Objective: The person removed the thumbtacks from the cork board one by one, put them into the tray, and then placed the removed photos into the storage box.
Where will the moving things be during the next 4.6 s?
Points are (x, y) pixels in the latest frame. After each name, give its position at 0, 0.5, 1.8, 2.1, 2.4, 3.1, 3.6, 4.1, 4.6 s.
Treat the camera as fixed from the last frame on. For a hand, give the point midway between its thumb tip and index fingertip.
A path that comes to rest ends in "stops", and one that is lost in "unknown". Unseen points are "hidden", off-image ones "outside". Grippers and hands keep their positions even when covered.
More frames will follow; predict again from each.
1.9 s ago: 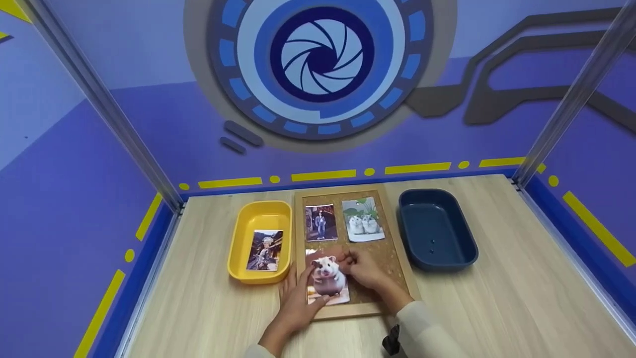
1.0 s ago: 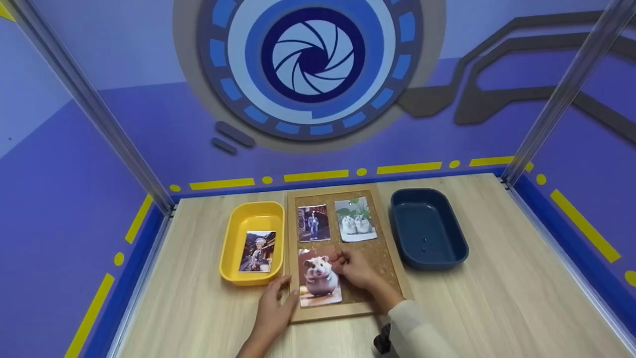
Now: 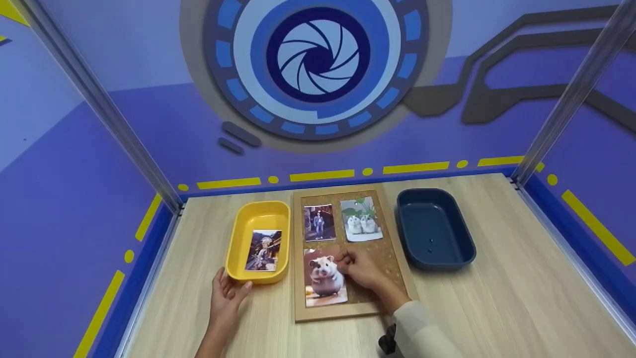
photo of a single hamster: (325, 276) (325, 277) (327, 277) (327, 275) (329, 270) (324, 253) (317, 246) (306, 246) (294, 248)
right hand: (342, 268) (342, 269) (343, 266) (342, 264) (345, 259) (343, 246) (336, 239) (326, 238) (314, 238)

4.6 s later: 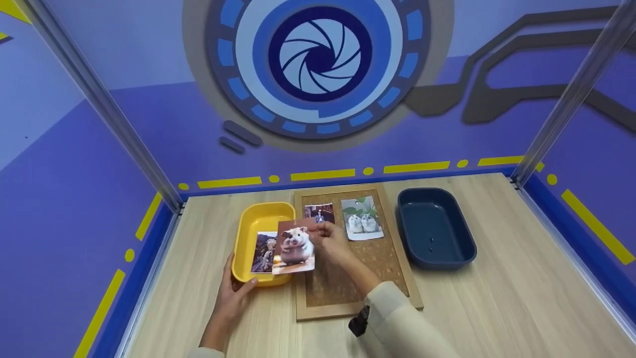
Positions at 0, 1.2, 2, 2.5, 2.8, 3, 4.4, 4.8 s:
photo of a single hamster: (295, 247) (272, 248) stops
left hand: (248, 266) (248, 265) (246, 266) (247, 266) (247, 266) (247, 266) (268, 260) (310, 262)
right hand: (315, 237) (289, 238) (288, 243) (299, 240) (335, 240) (356, 243) (385, 253) (384, 255)

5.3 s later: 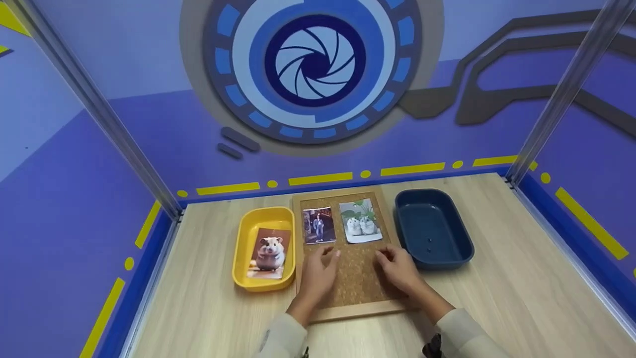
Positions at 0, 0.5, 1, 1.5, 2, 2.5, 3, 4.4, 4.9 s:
left hand: (339, 251) (352, 240) stops
right hand: (379, 257) (379, 256) (377, 252) (372, 246) (371, 238) (368, 233) (362, 224) (360, 212) (359, 211)

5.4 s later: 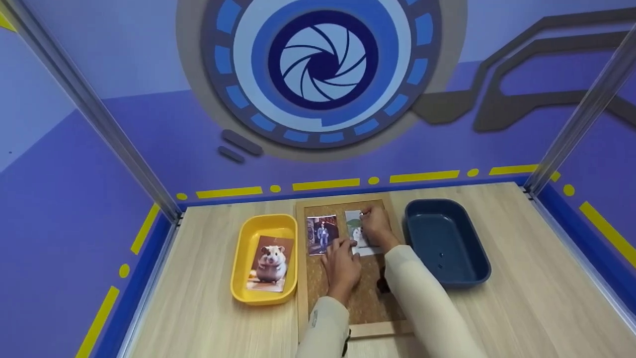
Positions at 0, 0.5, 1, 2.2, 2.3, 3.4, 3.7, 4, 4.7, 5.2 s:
small metal thumbtack: (362, 213) (362, 213) (362, 213) (362, 213) (362, 213) (386, 232) (412, 236) (421, 245) (436, 258) (444, 260)
right hand: (366, 219) (366, 219) (368, 221) (367, 221) (367, 221) (392, 236) (417, 241) (426, 251) (443, 264) (454, 263)

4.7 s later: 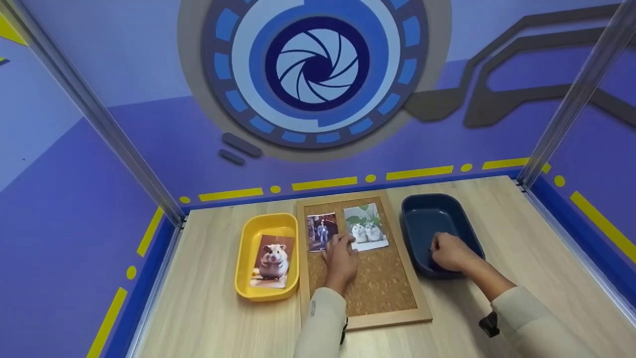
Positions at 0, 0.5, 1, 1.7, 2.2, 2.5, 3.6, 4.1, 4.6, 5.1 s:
small metal thumbtack: (432, 250) (440, 251) hidden hidden hidden (441, 260) stops
right hand: (439, 255) (450, 254) (453, 257) (433, 240) (394, 233) (376, 236) (375, 228) (376, 228) stops

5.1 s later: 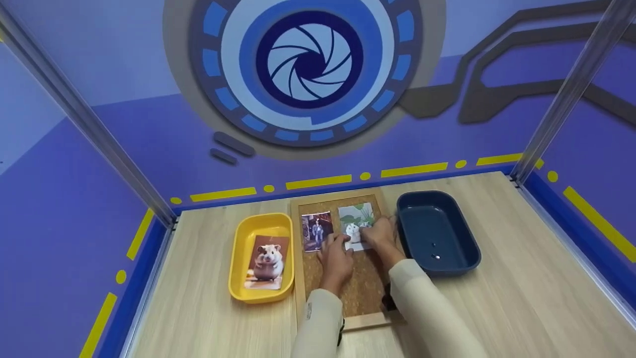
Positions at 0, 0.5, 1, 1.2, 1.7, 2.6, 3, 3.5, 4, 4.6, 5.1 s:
left hand: (355, 247) (354, 247) (354, 247) (354, 247) (354, 247) (355, 248) (356, 248) (335, 236) (263, 250) (235, 274) (240, 276)

